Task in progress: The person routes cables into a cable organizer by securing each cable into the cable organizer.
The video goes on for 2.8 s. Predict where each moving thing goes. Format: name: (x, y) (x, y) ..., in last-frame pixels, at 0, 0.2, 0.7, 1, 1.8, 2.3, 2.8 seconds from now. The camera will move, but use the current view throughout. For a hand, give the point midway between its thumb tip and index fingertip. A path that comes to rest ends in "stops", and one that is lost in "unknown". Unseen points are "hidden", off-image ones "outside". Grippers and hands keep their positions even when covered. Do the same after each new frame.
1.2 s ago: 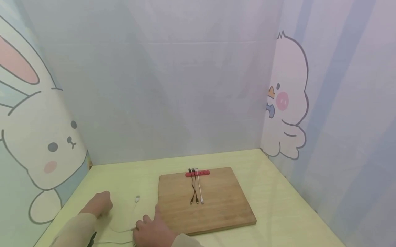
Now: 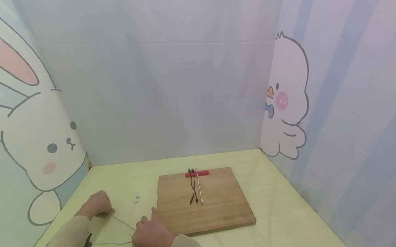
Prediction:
white charging cable: (123, 222) (124, 220) (122, 220) (123, 219) (140, 207) (154, 199) (172, 190)
left hand: (107, 214) (104, 213) (106, 208) (112, 204) (130, 189) (149, 180) (165, 173)
right hand: outside outside outside outside (147, 246) (158, 237) (180, 220)

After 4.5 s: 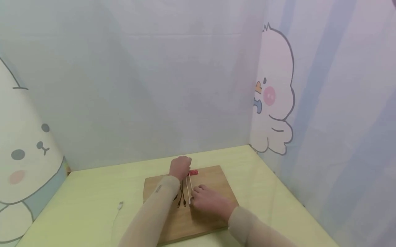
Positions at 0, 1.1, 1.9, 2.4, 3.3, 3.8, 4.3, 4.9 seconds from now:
left hand: (188, 169) (187, 171) (184, 166) (177, 167) (138, 179) (117, 203) (117, 211) (113, 215)
right hand: (195, 206) (194, 208) (195, 211) (192, 206) (163, 217) outside outside outside

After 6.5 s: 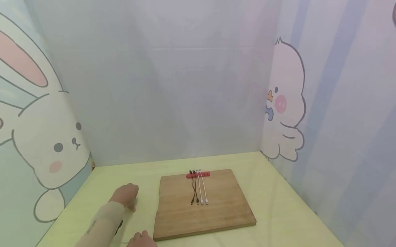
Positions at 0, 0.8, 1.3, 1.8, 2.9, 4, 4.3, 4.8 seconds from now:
white charging cable: (134, 220) (134, 220) (134, 220) (135, 220) (139, 213) (171, 188) (180, 187) (194, 182)
left hand: (131, 208) (130, 209) (130, 210) (130, 210) (132, 201) (165, 173) (175, 168) (193, 164)
right hand: outside outside outside outside outside (176, 217) (183, 212) (198, 206)

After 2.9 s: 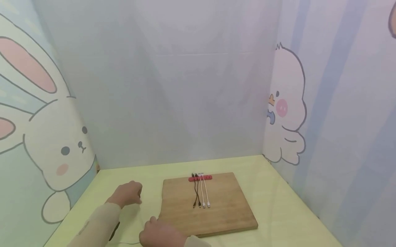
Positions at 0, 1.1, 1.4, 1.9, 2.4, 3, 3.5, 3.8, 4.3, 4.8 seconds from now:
white charging cable: (142, 215) (173, 190) (182, 189) (196, 185) (208, 185) (210, 187) stops
left hand: (135, 203) (168, 176) (178, 170) (195, 167) (203, 169) (205, 174) (204, 173) (205, 173) (205, 172) (198, 172)
right hand: outside (178, 218) (185, 214) (200, 209) (213, 207) (214, 206) (212, 207) (213, 209) (214, 211) (215, 215)

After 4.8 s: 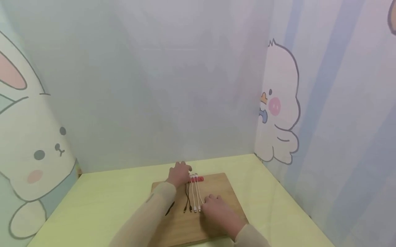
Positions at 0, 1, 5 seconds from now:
white charging cable: outside outside (117, 244)
left hand: (189, 175) (148, 192) (103, 229)
right hand: (206, 220) (183, 219) unknown

